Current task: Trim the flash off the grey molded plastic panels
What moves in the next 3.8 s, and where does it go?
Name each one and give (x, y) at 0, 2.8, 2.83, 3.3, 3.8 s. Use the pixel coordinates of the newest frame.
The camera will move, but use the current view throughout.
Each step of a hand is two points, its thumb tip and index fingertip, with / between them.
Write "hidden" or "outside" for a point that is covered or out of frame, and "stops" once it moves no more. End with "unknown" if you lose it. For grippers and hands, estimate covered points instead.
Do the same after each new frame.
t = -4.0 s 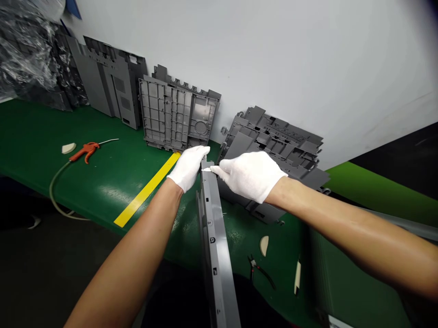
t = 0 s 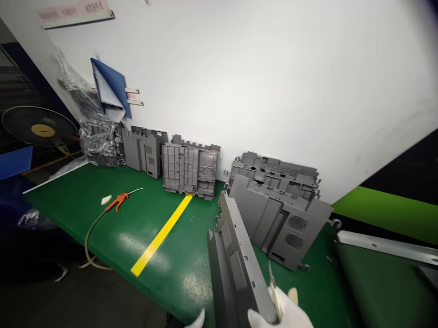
orange air blow gun: (119, 200) hidden hidden hidden (183, 229)

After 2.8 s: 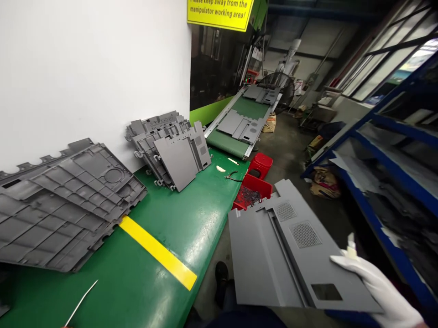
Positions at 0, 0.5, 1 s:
grey plastic panel with vents: (289, 251) (285, 252) (282, 204)
cream-handled trimming knife: (351, 247) (346, 248) (333, 204)
right hand: (333, 259)/(330, 252) (330, 257)/(322, 250) (317, 206)/(314, 206)

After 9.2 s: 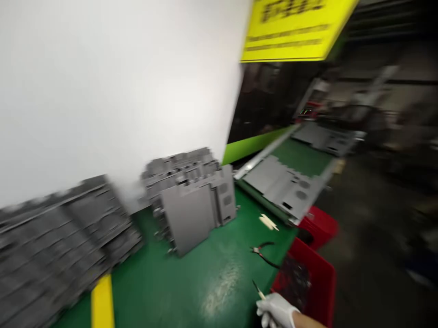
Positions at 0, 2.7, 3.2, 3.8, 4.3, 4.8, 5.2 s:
grey plastic panel with vents and hooks: (284, 185) hidden (220, 289) (229, 300) (237, 292) (236, 292) (233, 295)
cream-handled trimming knife: (261, 294) (259, 216) stops
red and black side cutters: (262, 251) (265, 246) (293, 268) (303, 289) (297, 281) (290, 280) (291, 281)
right hand: (259, 306)/(260, 317) (278, 259)/(266, 242) (301, 290)/(291, 284) (310, 310)/(303, 307) (298, 295)/(295, 296) (292, 295)/(293, 297) (294, 294)/(293, 296)

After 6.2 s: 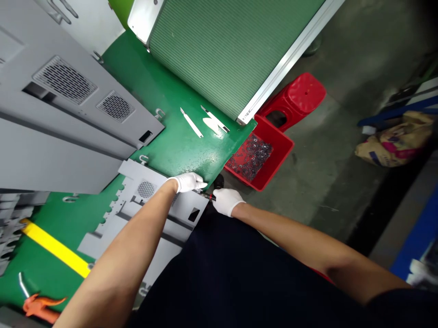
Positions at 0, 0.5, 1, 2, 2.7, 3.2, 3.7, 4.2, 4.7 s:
red and black side cutters: (209, 196) (209, 196) (215, 192) (214, 186) (172, 177) stops
left hand: (210, 187)/(198, 189) (208, 187)/(196, 189) (210, 176)/(201, 183) (171, 161)/(167, 161) (173, 161)/(167, 167) stops
right hand: (214, 200)/(216, 199) (212, 201)/(214, 198) (216, 196)/(219, 195) (213, 191)/(217, 194) (165, 180)/(180, 185) (165, 176)/(181, 183) stops

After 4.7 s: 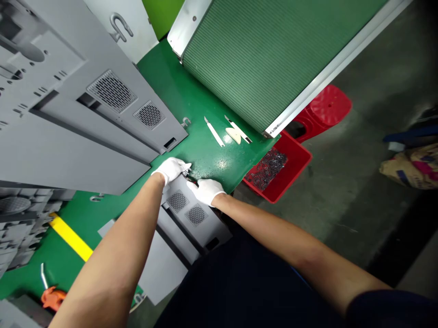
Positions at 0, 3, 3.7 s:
grey plastic panel with vents and hooks: (168, 237) (166, 225) (168, 240)
red and black side cutters: (192, 181) (245, 200) (228, 208)
left hand: (193, 167)/(187, 171) (234, 197)/(227, 196) (224, 197)/(214, 204)
right hand: (187, 183)/(199, 189) (245, 203)/(249, 210) (229, 214)/(234, 214)

